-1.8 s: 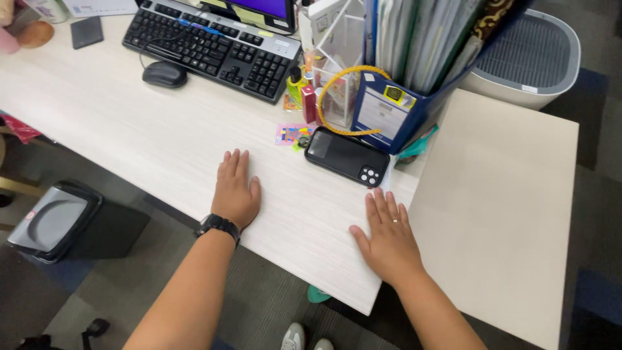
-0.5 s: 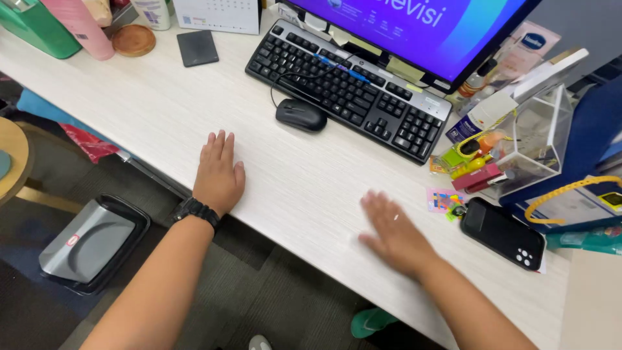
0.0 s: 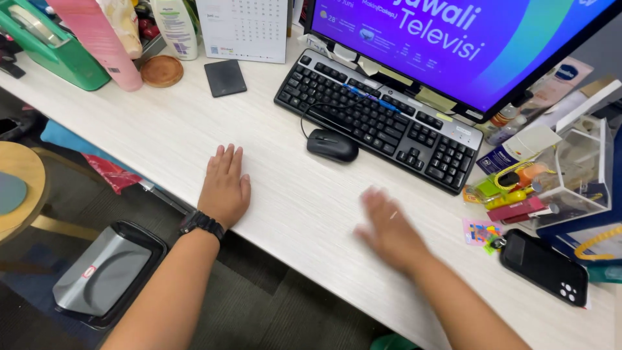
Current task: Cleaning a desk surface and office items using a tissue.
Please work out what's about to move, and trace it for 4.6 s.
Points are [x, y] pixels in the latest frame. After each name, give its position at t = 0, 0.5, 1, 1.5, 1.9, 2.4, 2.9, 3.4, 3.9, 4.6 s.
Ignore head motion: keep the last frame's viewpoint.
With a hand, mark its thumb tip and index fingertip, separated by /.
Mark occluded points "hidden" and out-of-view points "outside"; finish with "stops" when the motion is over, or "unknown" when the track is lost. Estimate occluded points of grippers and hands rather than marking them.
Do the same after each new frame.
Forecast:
crumpled white tissue: hidden hidden hidden hidden hidden [232, 133] [243, 69] [219, 73] [218, 69] [218, 66]
flat dark gray rectangular drive: [225, 78] [225, 78] [225, 78] [225, 78] [225, 78] [238, 73] [219, 94] [215, 67] stops
left hand: [249, 177]/[240, 149] [244, 171]/[234, 145] [213, 151]/[202, 120] [189, 120]/[175, 92] [198, 121]/[182, 93] [242, 77]/[220, 40] [216, 102]/[211, 74] [192, 54]/[189, 53] stops
right hand: [358, 232]/[367, 194] [301, 228]/[309, 188] [253, 180]/[264, 144] [235, 136]/[245, 102] [236, 197]/[238, 162] [243, 145]/[234, 135] [247, 72]/[245, 74] [226, 80]/[221, 78] [222, 74]/[218, 71] [222, 74]/[219, 73]

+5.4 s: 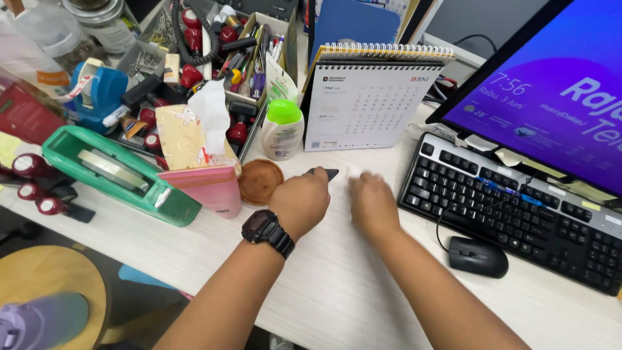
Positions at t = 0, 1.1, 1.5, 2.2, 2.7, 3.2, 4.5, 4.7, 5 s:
crumpled white tissue: [353, 175] [390, 175] [396, 153] [424, 163] hidden hidden hidden hidden hidden
flat dark gray rectangular drive: [325, 175] [323, 190] stops
white spiral desk calendar: [365, 105] [365, 105] [365, 105] [365, 105] [340, 131] [351, 131] [331, 129] [331, 127] [329, 133]
left hand: [322, 191]/[314, 185] [319, 214]/[337, 184] [323, 223]/[345, 198] [333, 230]/[351, 203] [351, 216]/[368, 198] [349, 217]/[361, 200] [350, 216]/[362, 197] [349, 213]/[364, 192] [354, 209]/[369, 179]
right hand: [357, 191]/[354, 187] [402, 186]/[390, 173] [401, 162]/[402, 140] [425, 170]/[425, 157] [399, 166]/[399, 160] [376, 142]/[383, 127] [374, 116]/[377, 96] [379, 120]/[385, 100] [386, 148]/[382, 140]

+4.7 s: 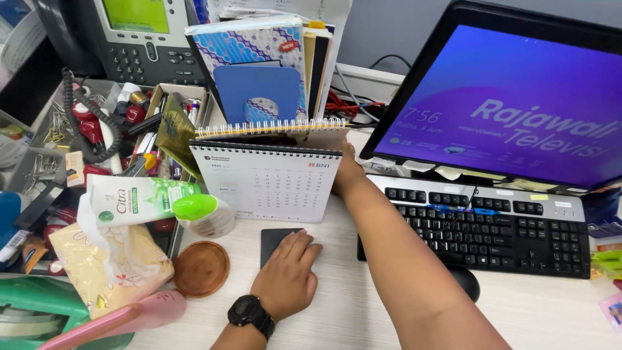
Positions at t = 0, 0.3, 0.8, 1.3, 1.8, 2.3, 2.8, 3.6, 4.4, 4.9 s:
crumpled white tissue: hidden hidden hidden hidden hidden [449, 349] hidden hidden outside outside
white spiral desk calendar: [269, 182] [270, 187] [261, 187] [283, 188] stops
left hand: [310, 274]/[318, 247] [313, 268]/[319, 232] [315, 269]/[314, 229] [316, 267]/[315, 232] [318, 279]/[327, 251] outside outside outside outside outside
right hand: [316, 161]/[317, 138] [332, 185]/[327, 176] [323, 169]/[322, 154] [339, 233]/[337, 209] [352, 330]/[353, 293] outside outside outside outside outside

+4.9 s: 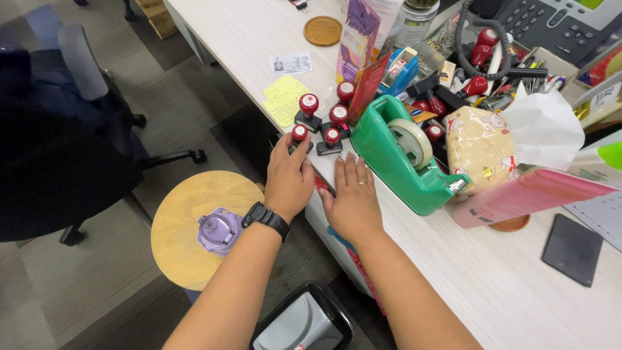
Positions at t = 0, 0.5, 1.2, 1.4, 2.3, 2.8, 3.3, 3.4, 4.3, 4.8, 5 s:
crumpled white tissue: [348, 156] [330, 181] outside hidden hidden hidden hidden hidden hidden hidden outside
small red-handled rubber stamp: [299, 136] [308, 138] [311, 153] [311, 153] hidden hidden hidden hidden hidden hidden hidden
left hand: [305, 164]/[307, 138] [316, 165]/[318, 139] [455, 294]/[479, 279] [516, 338]/[548, 323] outside outside outside outside outside outside outside
right hand: [322, 191]/[344, 160] [330, 211]/[333, 182] outside outside/[509, 345] outside outside outside outside outside outside outside

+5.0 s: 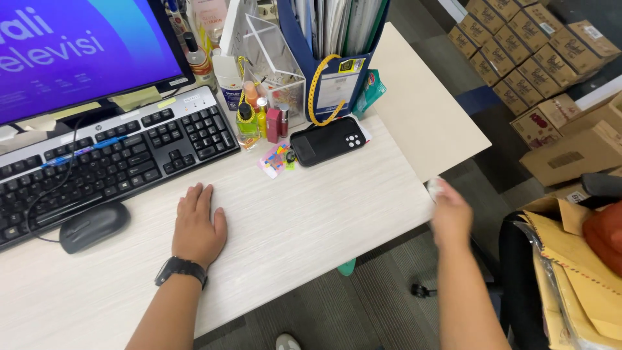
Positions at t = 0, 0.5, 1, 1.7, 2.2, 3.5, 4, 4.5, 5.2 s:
crumpled white tissue: [433, 188] [292, 328] outside [387, 280] [406, 274] [427, 182] [410, 152] [403, 136] [366, 87]
left hand: [217, 210]/[208, 186] [278, 325]/[281, 294] outside [427, 236]/[450, 223] [442, 231]/[457, 220] [452, 214]/[450, 180] [420, 150]/[417, 122] [419, 145]/[413, 116] [420, 153]/[410, 121]
right hand: [437, 193]/[435, 179] [302, 339]/[287, 300] outside/[358, 342] [390, 283]/[394, 277] [413, 277]/[415, 274] [431, 184]/[426, 178] [414, 156]/[411, 152] [407, 136]/[403, 130] [370, 86]/[365, 82]

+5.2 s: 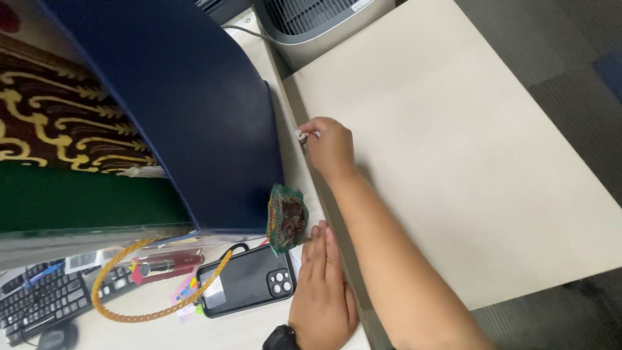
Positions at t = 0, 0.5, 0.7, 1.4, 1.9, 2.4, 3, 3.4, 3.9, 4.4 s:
crumpled white tissue: [303, 137] [302, 136] [327, 203] outside outside outside outside outside outside outside
left hand: [343, 283]/[324, 231] [335, 284]/[320, 233] [332, 273]/[315, 227] outside outside outside outside outside outside outside
right hand: [310, 133]/[303, 129] [311, 133]/[302, 128] [335, 201]/[326, 195] outside outside outside outside outside outside outside

